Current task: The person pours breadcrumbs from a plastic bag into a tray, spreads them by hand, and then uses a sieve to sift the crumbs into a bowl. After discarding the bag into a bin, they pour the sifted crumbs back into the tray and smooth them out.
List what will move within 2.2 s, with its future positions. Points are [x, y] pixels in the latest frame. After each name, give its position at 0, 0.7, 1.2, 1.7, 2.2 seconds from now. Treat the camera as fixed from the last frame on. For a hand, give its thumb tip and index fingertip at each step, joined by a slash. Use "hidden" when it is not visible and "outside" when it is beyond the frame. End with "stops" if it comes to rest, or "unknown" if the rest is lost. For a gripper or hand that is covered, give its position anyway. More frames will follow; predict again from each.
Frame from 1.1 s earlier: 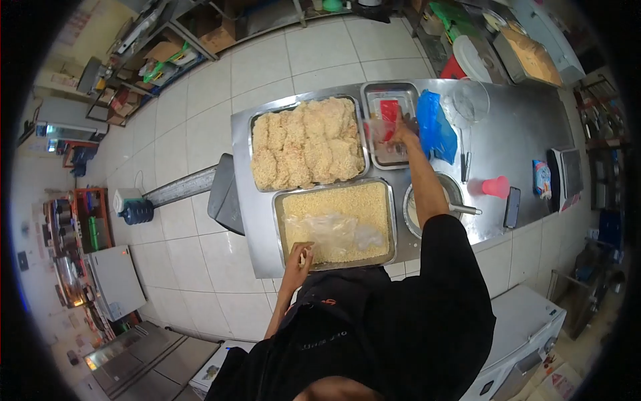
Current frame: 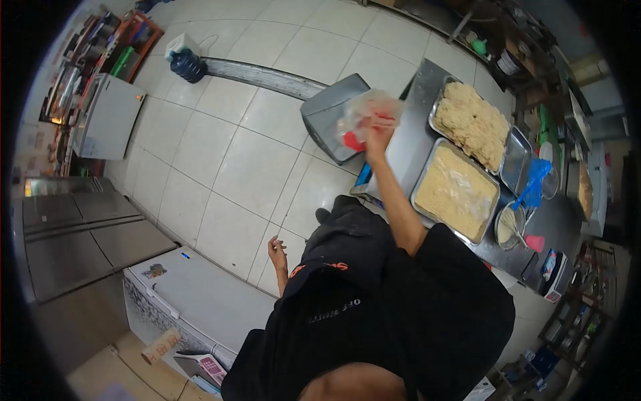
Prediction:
clear plastic bag with red label: [369, 118] [284, 108] [328, 90] [332, 85] hidden
left hand: [279, 240]/[278, 236] [244, 208]/[247, 208] [223, 157]/[227, 161] [256, 72]/[248, 78] [402, 83]/[406, 84]
right hand: [368, 116]/[375, 108] [281, 121]/[287, 119] [332, 108]/[340, 105] [315, 132]/[319, 132] [406, 134]/[413, 137]

